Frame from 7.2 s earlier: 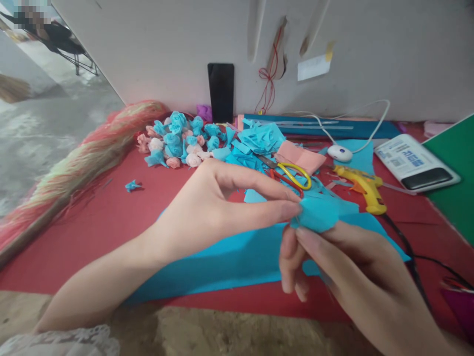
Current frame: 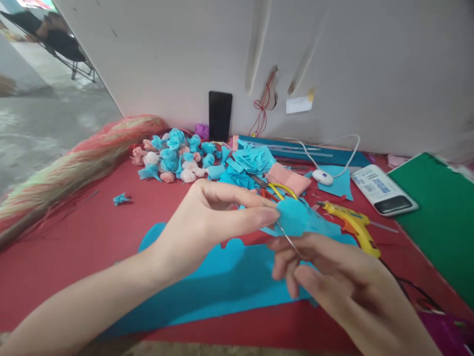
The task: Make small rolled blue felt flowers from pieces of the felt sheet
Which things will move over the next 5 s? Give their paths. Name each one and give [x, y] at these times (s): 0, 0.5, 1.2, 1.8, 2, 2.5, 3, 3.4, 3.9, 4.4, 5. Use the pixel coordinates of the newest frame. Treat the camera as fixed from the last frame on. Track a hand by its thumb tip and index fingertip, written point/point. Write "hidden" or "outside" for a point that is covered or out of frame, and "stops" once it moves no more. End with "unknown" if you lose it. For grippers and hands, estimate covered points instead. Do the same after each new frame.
round blue felt petal: [293, 218] [299, 232] [295, 218] [308, 227] [307, 225] [307, 226] [303, 225] [303, 225] [304, 227] [301, 227] [303, 231]
thin wire stem: [290, 242] hidden hidden [294, 235] [293, 234] [294, 238] [292, 238] [290, 237] [291, 237] [286, 232] [284, 225]
left hand: [278, 216]/[283, 218] [286, 228]/[297, 235] [273, 199]/[286, 203] [293, 237]/[302, 242] [294, 242]/[305, 247] [290, 238]/[303, 241] [292, 236]/[296, 240] [290, 236]/[293, 241] [290, 239]/[293, 244] [291, 241]/[282, 248] [291, 241]/[295, 246]
right hand: [288, 268]/[273, 269] [301, 265]/[290, 272] [295, 243]/[288, 283] [302, 251]/[302, 307] [301, 251]/[299, 303] [304, 254]/[292, 279] [305, 256]/[294, 261] [301, 253]/[291, 261] [299, 256]/[284, 270] [303, 261]/[278, 264] [296, 266]/[276, 274]

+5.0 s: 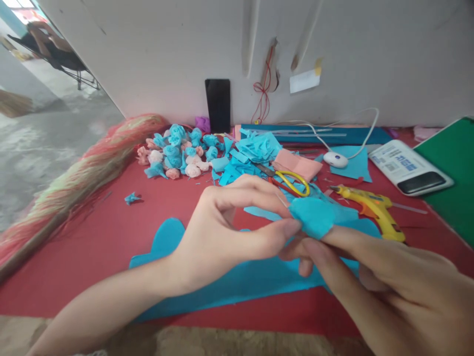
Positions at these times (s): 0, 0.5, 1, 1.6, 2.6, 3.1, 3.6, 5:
round blue felt petal: [313, 217] [310, 221] [318, 220] [315, 209] [317, 213] [307, 212] [298, 209] [301, 216]
left hand: [299, 229]/[303, 233] [306, 230]/[312, 228] [312, 237]/[307, 233] [310, 226]/[310, 231] [307, 230]/[318, 234] [309, 227]/[305, 232] [307, 222]/[302, 228] [311, 236]/[303, 237]
right hand: [306, 255]/[285, 264] [306, 242]/[281, 243] [309, 257]/[287, 269] [286, 244]/[277, 275] [299, 241]/[293, 293] [286, 247]/[278, 282] [294, 246]/[276, 277] [298, 257]/[287, 280]

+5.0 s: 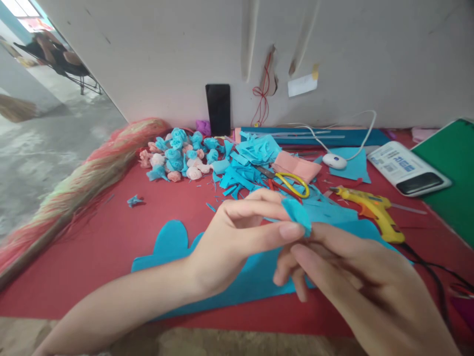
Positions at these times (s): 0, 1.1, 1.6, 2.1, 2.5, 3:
left hand: [307, 234]/[300, 235] [308, 241]/[300, 247] [312, 240]/[301, 242] [302, 229]/[306, 239] [303, 221]/[301, 249] [305, 228]/[310, 244]
right hand: [296, 255]/[286, 278] [293, 249]/[269, 260] unknown

